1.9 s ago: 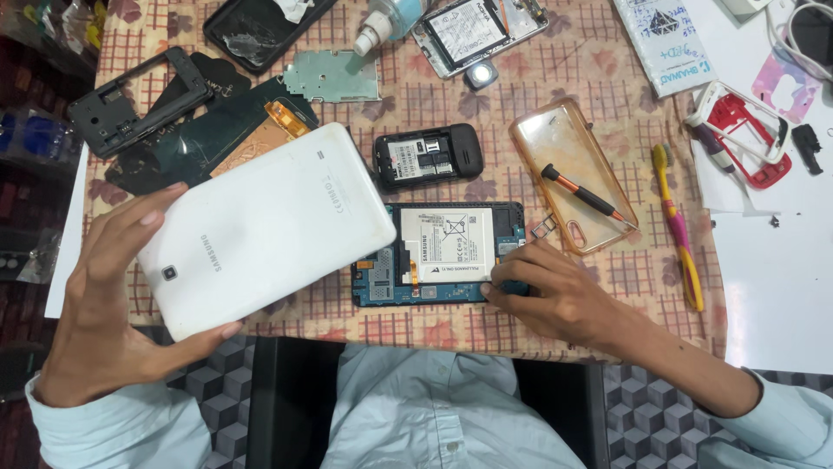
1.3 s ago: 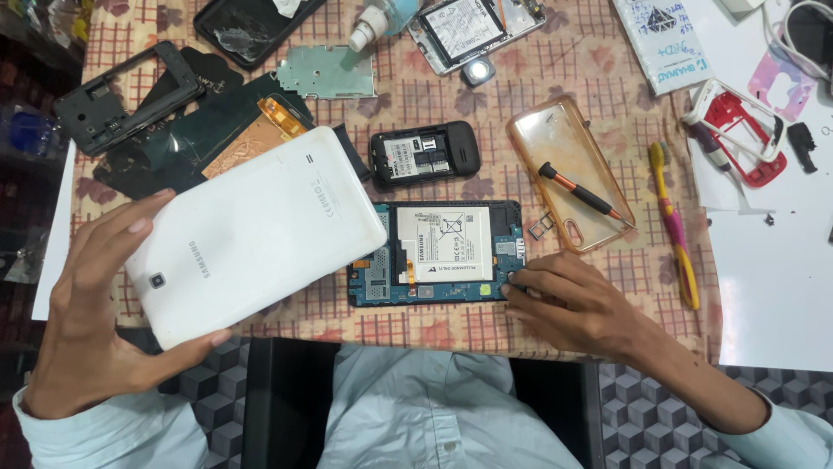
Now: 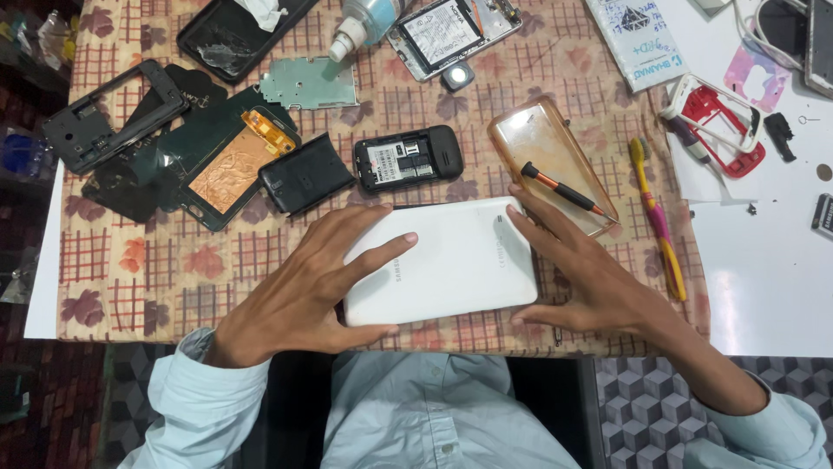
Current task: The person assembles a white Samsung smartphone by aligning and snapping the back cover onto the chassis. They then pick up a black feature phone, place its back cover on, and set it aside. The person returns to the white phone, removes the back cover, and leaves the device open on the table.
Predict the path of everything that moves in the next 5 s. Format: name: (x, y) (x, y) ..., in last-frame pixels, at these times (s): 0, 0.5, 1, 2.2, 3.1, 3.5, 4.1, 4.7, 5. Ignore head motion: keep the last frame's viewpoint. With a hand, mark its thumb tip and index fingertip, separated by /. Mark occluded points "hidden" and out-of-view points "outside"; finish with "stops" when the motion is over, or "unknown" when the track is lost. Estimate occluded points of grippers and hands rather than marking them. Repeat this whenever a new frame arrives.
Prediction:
white Samsung back cover: (440, 261) (422, 255) (422, 255) (423, 251) (422, 255) (423, 257) (423, 257) (423, 260) (421, 266)
left hand: (388, 328)/(412, 237) (368, 334)/(376, 212) (355, 319)/(357, 219) (366, 321)/(362, 217) (373, 314)/(362, 219) (372, 316)/(363, 223) (374, 312)/(365, 219) (366, 320)/(381, 209) (372, 328)/(382, 210)
right hand: (516, 325)/(508, 213) (501, 311)/(495, 212) (502, 307)/(495, 220) (509, 304)/(477, 201) (510, 309)/(473, 201) (491, 307)/(464, 199) (493, 305)/(448, 190) (489, 306)/(444, 198) (479, 307)/(430, 199)

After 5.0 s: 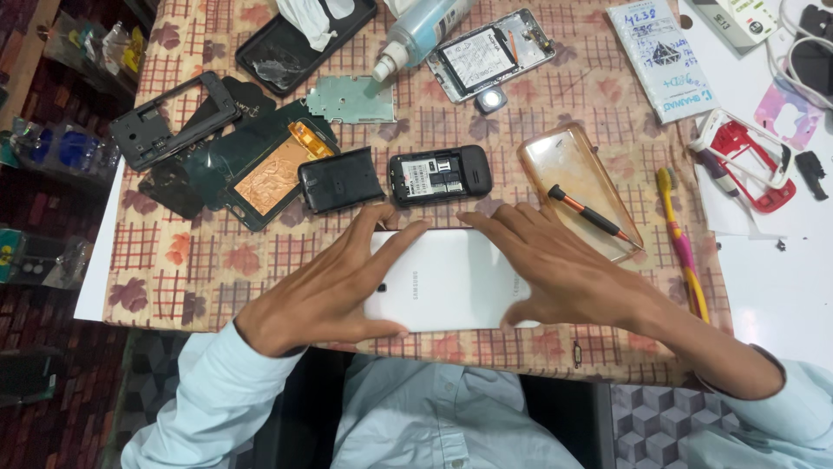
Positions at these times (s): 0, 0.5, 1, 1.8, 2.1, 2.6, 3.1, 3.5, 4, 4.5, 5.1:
white Samsung back cover: (452, 279) (460, 307) (473, 325) (469, 306) (461, 293) (449, 295) (453, 294) (464, 283) (468, 292) (455, 276) (452, 284)
Samsung chassis with battery and blue board: hidden hidden hidden hidden hidden hidden hidden (456, 320) (468, 319) (454, 286) hidden
left hand: (401, 335)/(419, 222) (416, 354)/(426, 277) (409, 329)/(403, 308) (396, 279)/(402, 265) (398, 266)/(406, 267) (383, 251)/(401, 265) (379, 249)/(405, 261) (375, 329)/(386, 247) (397, 296)/(406, 282) (354, 271)/(358, 258) (359, 287)/(373, 268)
right hand: (504, 324)/(463, 215) (522, 295)/(514, 279) (532, 328)/(531, 303) (522, 326)/(524, 298) (522, 316)/(520, 283) (512, 313)/(534, 217) (508, 306)/(501, 293) (531, 290)/(522, 277) (535, 287)/(513, 272) (521, 304)/(512, 264) (530, 282)/(526, 262)

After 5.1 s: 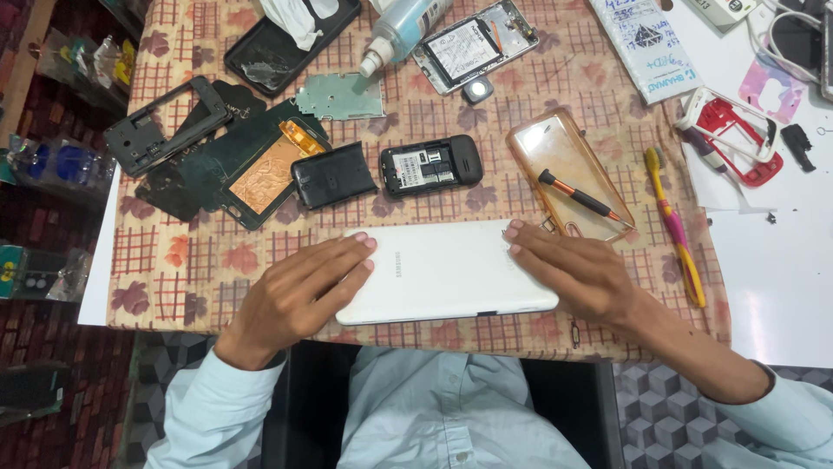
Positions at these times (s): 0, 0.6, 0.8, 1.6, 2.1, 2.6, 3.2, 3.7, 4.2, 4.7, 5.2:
white Samsung back cover: (445, 271) (432, 252) stops
left hand: (354, 279)/(366, 259) (350, 273)/(366, 253) (349, 270)/(367, 252) (367, 283)/(382, 267) (377, 324)/(377, 243) (389, 310)/(383, 226) (392, 308)/(385, 226) (392, 305)/(385, 231) (392, 308)/(386, 234) (393, 311)/(388, 230) (390, 308)/(386, 227)
right hand: (522, 266)/(517, 246) (518, 260)/(497, 239) (530, 267)/(493, 237) (479, 308)/(438, 211) (475, 319)/(444, 224) (467, 311)/(443, 228) (496, 299)/(478, 219) (497, 304)/(474, 220) (516, 295)/(491, 214) (514, 294)/(486, 224) (517, 295)/(473, 217)

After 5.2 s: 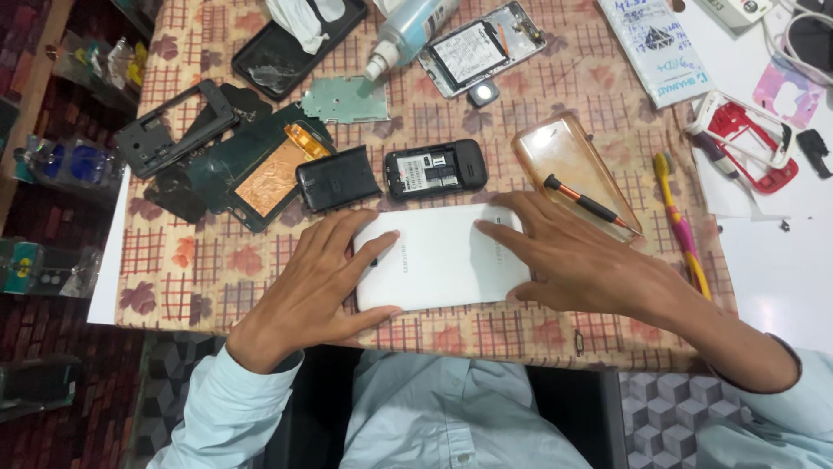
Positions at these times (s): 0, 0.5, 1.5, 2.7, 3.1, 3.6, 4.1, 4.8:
white Samsung back cover: (441, 258) (442, 259) (443, 259) (442, 259) (433, 264) (383, 270) (366, 275) (373, 274)
left hand: (394, 313)/(392, 232) (378, 315)/(380, 240) (376, 307)/(365, 243) (374, 331)/(372, 252) (368, 343)/(370, 250) (347, 331)/(358, 245) (345, 346)/(345, 235) (349, 348)/(346, 224)
right hand: (524, 303)/(480, 222) (498, 294)/(455, 226) (495, 304)/(451, 225) (509, 311)/(445, 228) (502, 316)/(432, 235) (447, 336)/(393, 237) (437, 325)/(365, 248) (471, 308)/(428, 239)

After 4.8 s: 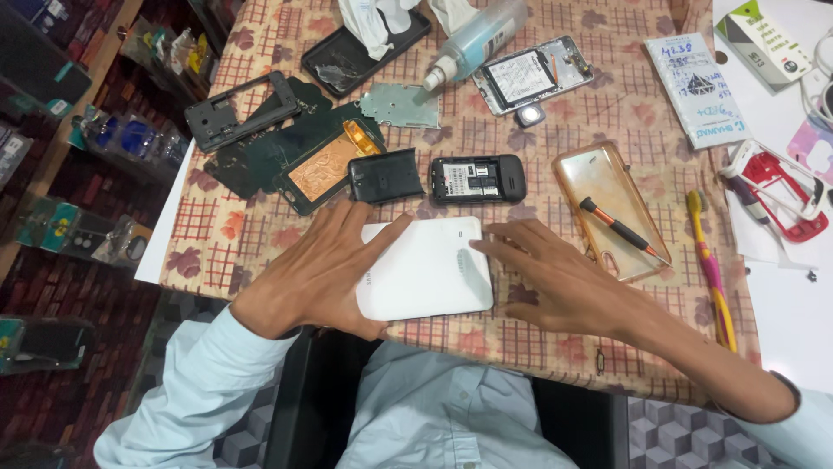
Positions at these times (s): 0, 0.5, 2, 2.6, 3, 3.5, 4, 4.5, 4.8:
white Samsung back cover: (410, 268) (376, 250) (346, 237) (345, 248) stops
black feature phone: (478, 179) (478, 179) (541, 243) (529, 267) (532, 268) (541, 267) stops
black feature phone back cover: (387, 176) (387, 176) (387, 176) (379, 161) (381, 159) (379, 193) (507, 262) (455, 303) (450, 300)
left hand: (385, 333)/(401, 214) (334, 311)/(356, 200) (390, 335)/(408, 230) (363, 173)/(371, 127) (363, 177)/(368, 133) (350, 199)/(356, 184) (487, 275)/(487, 263) (459, 298)/(431, 300) (444, 300)/(432, 300)
right hand: (504, 313)/(473, 240) (451, 291)/(428, 231) (565, 281)/(541, 221) (540, 303)/(546, 241) (541, 306)/(551, 240) (725, 251)/(734, 232) (599, 291)/(610, 254) (534, 230)/(530, 212) (513, 208)/(512, 202)

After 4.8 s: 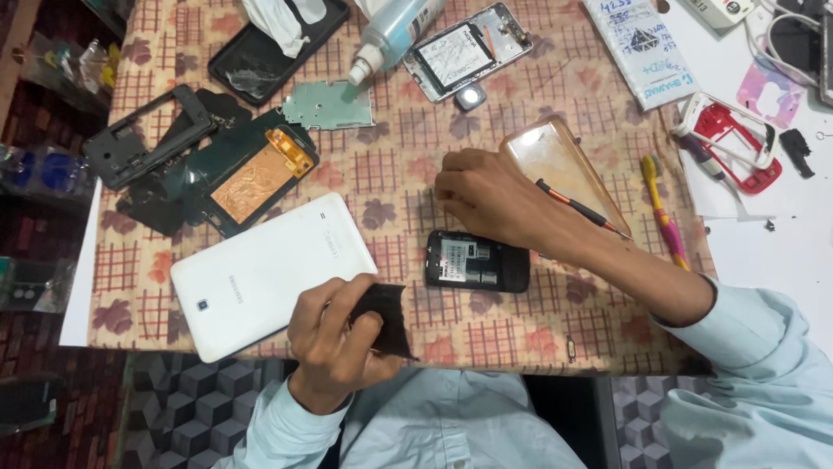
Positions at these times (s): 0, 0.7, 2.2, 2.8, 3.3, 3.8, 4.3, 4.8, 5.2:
black feature phone: (478, 262) (478, 262) (476, 268) (487, 265) (497, 264) (499, 263) (499, 261) (477, 261) (475, 264)
black feature phone back cover: (379, 319) (376, 306) (431, 277) (463, 263) (474, 261) (480, 259) (480, 257) (465, 258) (463, 262)
left hand: (383, 314)/(369, 319) (377, 315)/(361, 314) (440, 320)/(445, 227) (458, 296)/(474, 231) (470, 295)/(483, 236) (473, 293)/(487, 237) (481, 289)/(487, 239) (417, 298)/(420, 238) (425, 288)/(429, 246)
right hand: (445, 203)/(444, 196) (437, 207)/(429, 201) (494, 298)/(481, 251) (521, 304)/(499, 239) (519, 299)/(503, 238) (518, 297)/(502, 217) (506, 297)/(498, 237) (503, 298)/(499, 247) (510, 301)/(500, 244)

